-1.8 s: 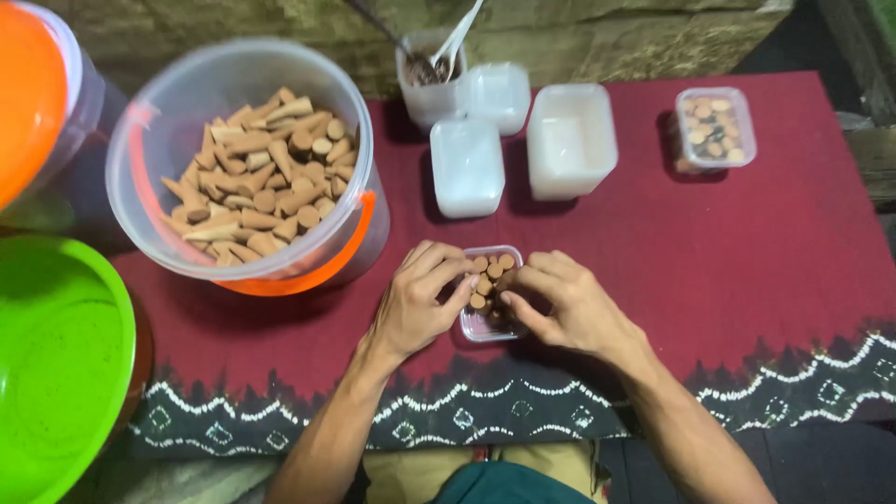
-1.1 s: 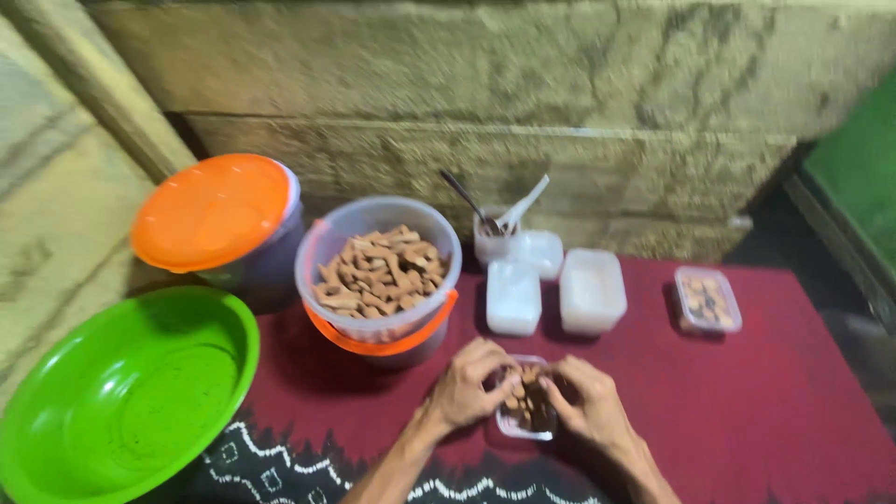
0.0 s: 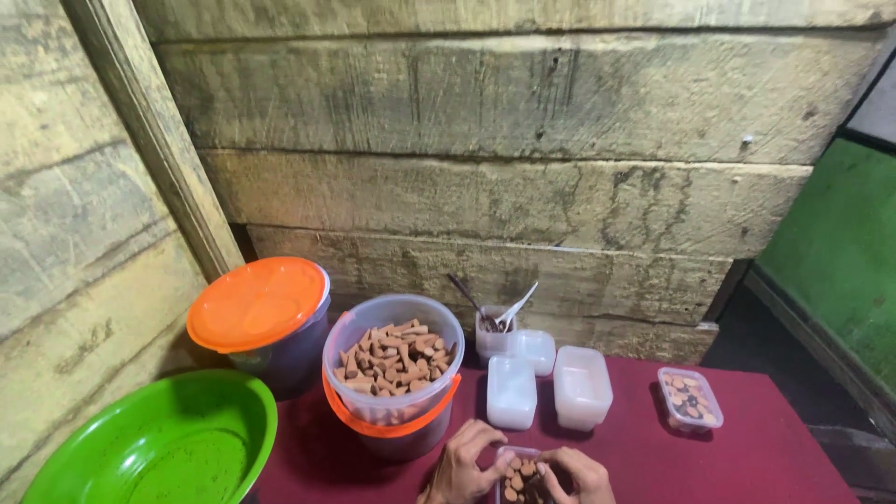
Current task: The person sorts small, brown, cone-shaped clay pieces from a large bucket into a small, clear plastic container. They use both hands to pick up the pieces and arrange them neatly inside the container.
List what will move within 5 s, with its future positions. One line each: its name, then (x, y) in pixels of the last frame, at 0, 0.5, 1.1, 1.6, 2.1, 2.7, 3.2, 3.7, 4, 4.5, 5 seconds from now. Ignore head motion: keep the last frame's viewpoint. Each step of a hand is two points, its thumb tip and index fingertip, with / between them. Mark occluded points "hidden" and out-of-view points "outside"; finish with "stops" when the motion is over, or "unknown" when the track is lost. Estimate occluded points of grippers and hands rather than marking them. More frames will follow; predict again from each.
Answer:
brown clay cone: hidden hidden hidden hidden hidden hidden (373, 324) (364, 312) stops
left hand: (511, 451)/(503, 442) (510, 447)/(504, 442) (394, 335)/(397, 332) (373, 339)/(375, 341) (381, 349)/(376, 349) (378, 348)/(379, 346) (371, 328)/(375, 317) (360, 316)/(361, 305) stops
right hand: (543, 468)/(540, 462) (542, 465)/(539, 461) (461, 362)/(465, 360) (408, 348)/(406, 343) (405, 349)/(398, 344) (404, 347)/(394, 337) (411, 336)/(404, 343) (379, 357)/(386, 343) (373, 361)/(379, 351) (385, 348)/(371, 345) (374, 361)/(372, 341)

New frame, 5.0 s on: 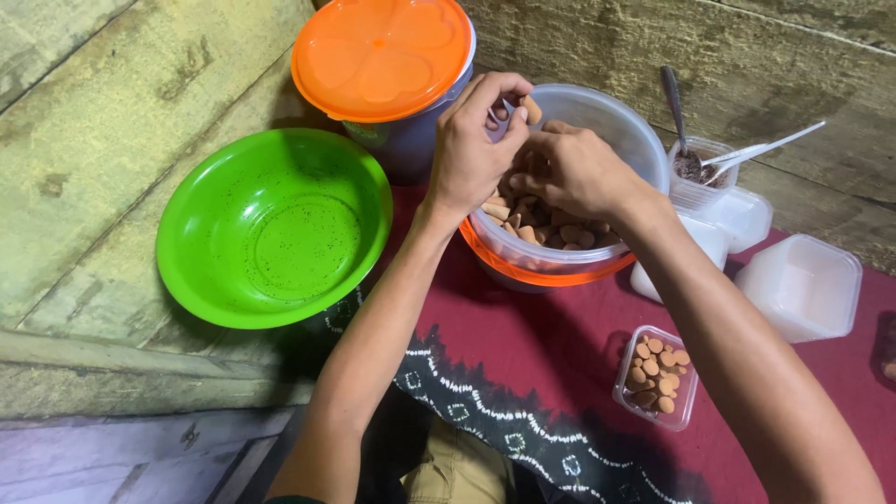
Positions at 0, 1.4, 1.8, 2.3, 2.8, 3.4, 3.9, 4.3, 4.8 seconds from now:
brown clay cone: (531, 108) (681, 359) (673, 354) (658, 380) (648, 382) stops
brown clay cone: hidden (739, 332) (708, 374) (696, 380) (684, 386) (698, 382) (689, 383) (685, 379) (692, 373)
left hand: (517, 113)/(530, 97) (670, 353)/(686, 348) (662, 352)/(680, 343) (653, 376)/(666, 373) (649, 380)/(656, 378) (656, 387)/(660, 387) (654, 362)/(666, 364) (659, 360)/(666, 360) (665, 356)/(672, 345)
right hand: (517, 182)/(519, 151) (749, 342)/(746, 309) (712, 384)/(715, 362) (706, 388)/(704, 367) (693, 393)/(694, 379) (706, 387)/(707, 373) (699, 390)/(701, 376) (691, 388)/(698, 375) (695, 382)/(709, 370)

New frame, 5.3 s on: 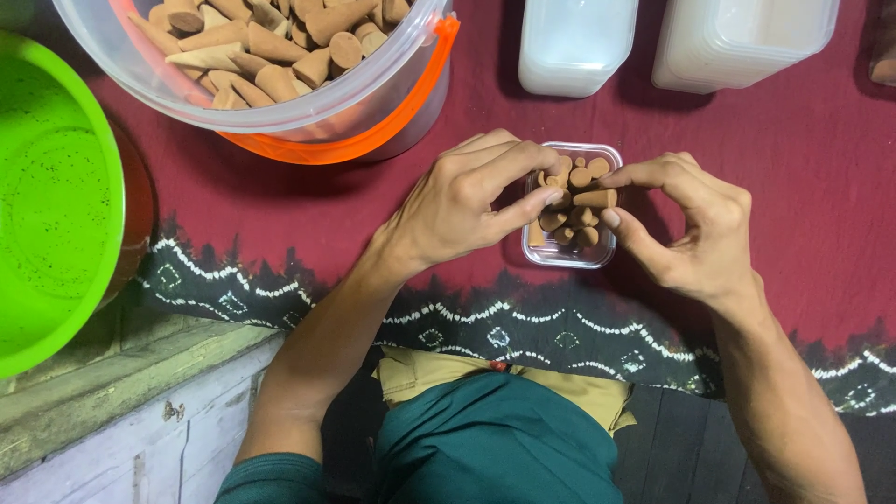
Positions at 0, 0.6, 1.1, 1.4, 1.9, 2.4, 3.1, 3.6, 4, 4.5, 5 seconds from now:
brown clay cone: (595, 199) (603, 223) (600, 249) (595, 252) (591, 253) (588, 252) (580, 251) hidden hidden hidden (582, 252)
brown clay cone: (556, 181) (558, 196) (563, 222) (562, 219) (561, 216) (560, 216) (560, 213) (555, 188) (546, 171) stops
left hand: (557, 186)/(557, 171) (563, 199)/(560, 184) (568, 227)/(569, 207) (567, 224)/(565, 204) (566, 223)/(562, 203) (564, 221)/(562, 204) (560, 218)/(562, 199) (558, 191)/(557, 172) (552, 174)/(548, 161) stops
right hand: (602, 207)/(611, 182) (614, 227)/(605, 208) (604, 264)/(592, 246) (595, 265)/(588, 252) (595, 260)/(584, 249) (592, 260)/(585, 252) (585, 249)/(583, 239) (576, 259)/(573, 237) (553, 290)/(544, 258) (549, 289)/(540, 257) (552, 291)/(539, 245)

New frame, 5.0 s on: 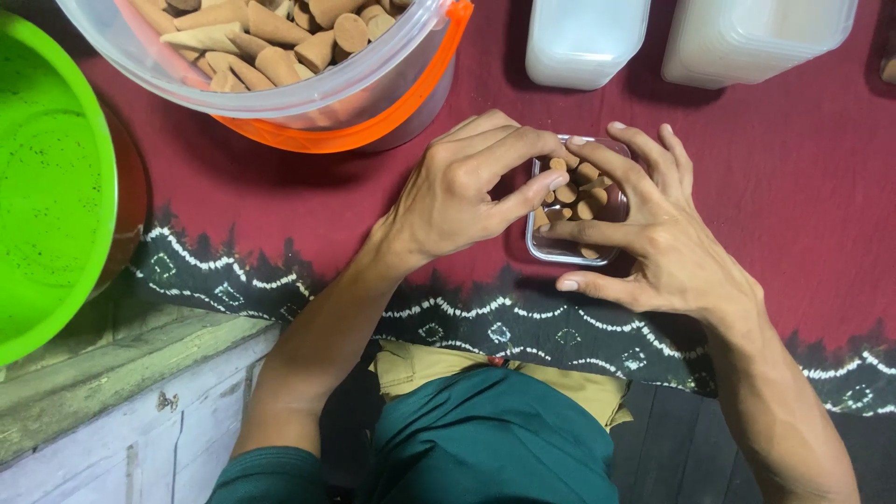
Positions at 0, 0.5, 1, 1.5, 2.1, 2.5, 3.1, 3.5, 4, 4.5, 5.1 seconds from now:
brown clay cone: (557, 167) (559, 195) hidden hidden hidden hidden hidden hidden hidden hidden hidden
left hand: (562, 172)/(558, 156) (569, 208)/(567, 189) (567, 239)/(561, 233) (557, 235)/(557, 227) (555, 223)/(550, 223) (557, 218)/(550, 220) (560, 230)/(562, 228) (559, 237)/(569, 236) (552, 215)/(564, 221) (537, 151)/(550, 148) (535, 148)/(541, 148)
right hand: (559, 286)/(546, 239) (556, 283)/(549, 201) (560, 279)/(551, 202) (563, 277)/(553, 202) (562, 272)/(554, 199) (558, 276)/(554, 201) (580, 257)/(575, 203) (592, 224)/(595, 192) (598, 215)/(603, 185) (563, 243)/(550, 222) (548, 251)/(552, 224)

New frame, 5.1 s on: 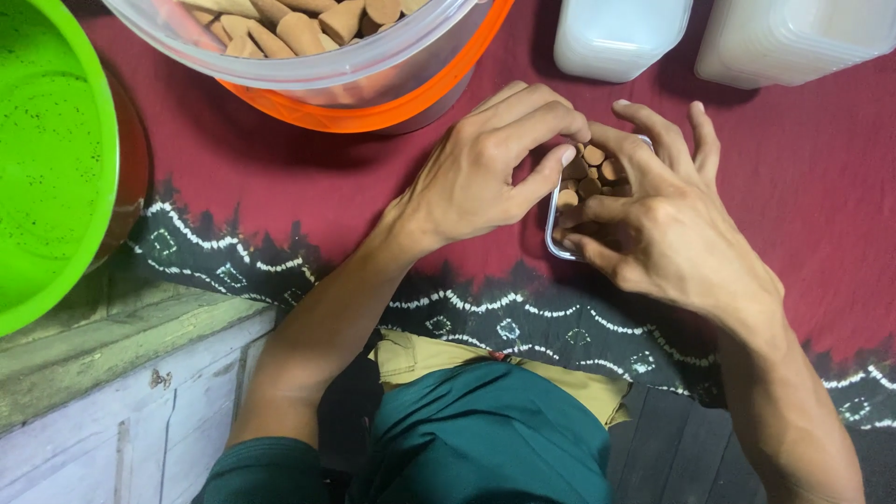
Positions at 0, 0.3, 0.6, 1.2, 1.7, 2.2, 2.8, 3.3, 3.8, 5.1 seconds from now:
left hand: (569, 142)/(576, 142) (568, 144)/(575, 145) (564, 144)/(576, 144) (569, 146)/(580, 144) (572, 154)/(584, 148) (568, 153)/(580, 147) (570, 214)/(595, 201) (562, 145)/(574, 137) (560, 149)/(578, 141) (567, 149)/(576, 136)
right hand: (568, 250)/(573, 222) (580, 250)/(577, 224) (586, 251)/(576, 221) (584, 246)/(579, 224) (645, 270)/(637, 251) (619, 256)/(652, 231) (596, 250)/(629, 200) (576, 247)/(607, 201) (563, 228)/(571, 192) (642, 210)/(663, 181)

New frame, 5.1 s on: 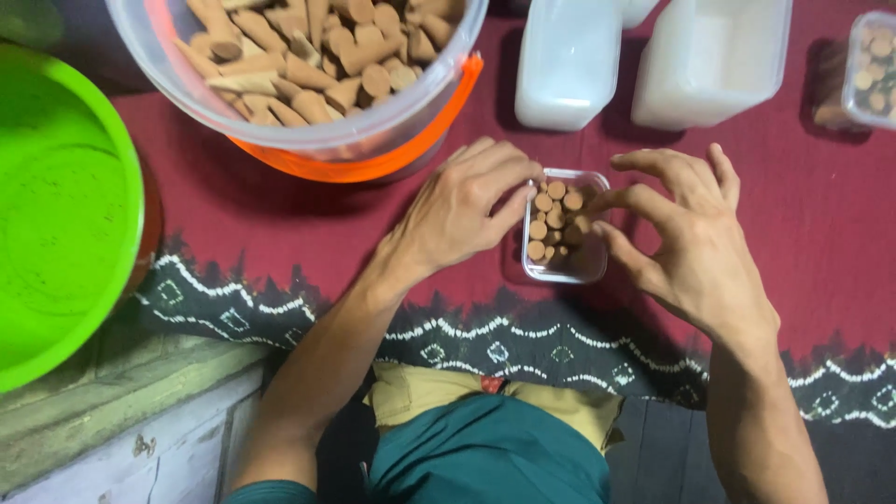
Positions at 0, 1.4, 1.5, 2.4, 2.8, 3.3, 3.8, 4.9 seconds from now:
left hand: (531, 187)/(536, 176) (322, 32)/(319, 44) (312, 16)/(312, 30) (326, 22)/(327, 19) (324, 21)/(326, 13) outside outside outside
right hand: (598, 234)/(613, 209) (366, 12)/outside (374, 7)/outside outside outside (364, 16)/(324, 25) (391, 5)/(362, 6) outside

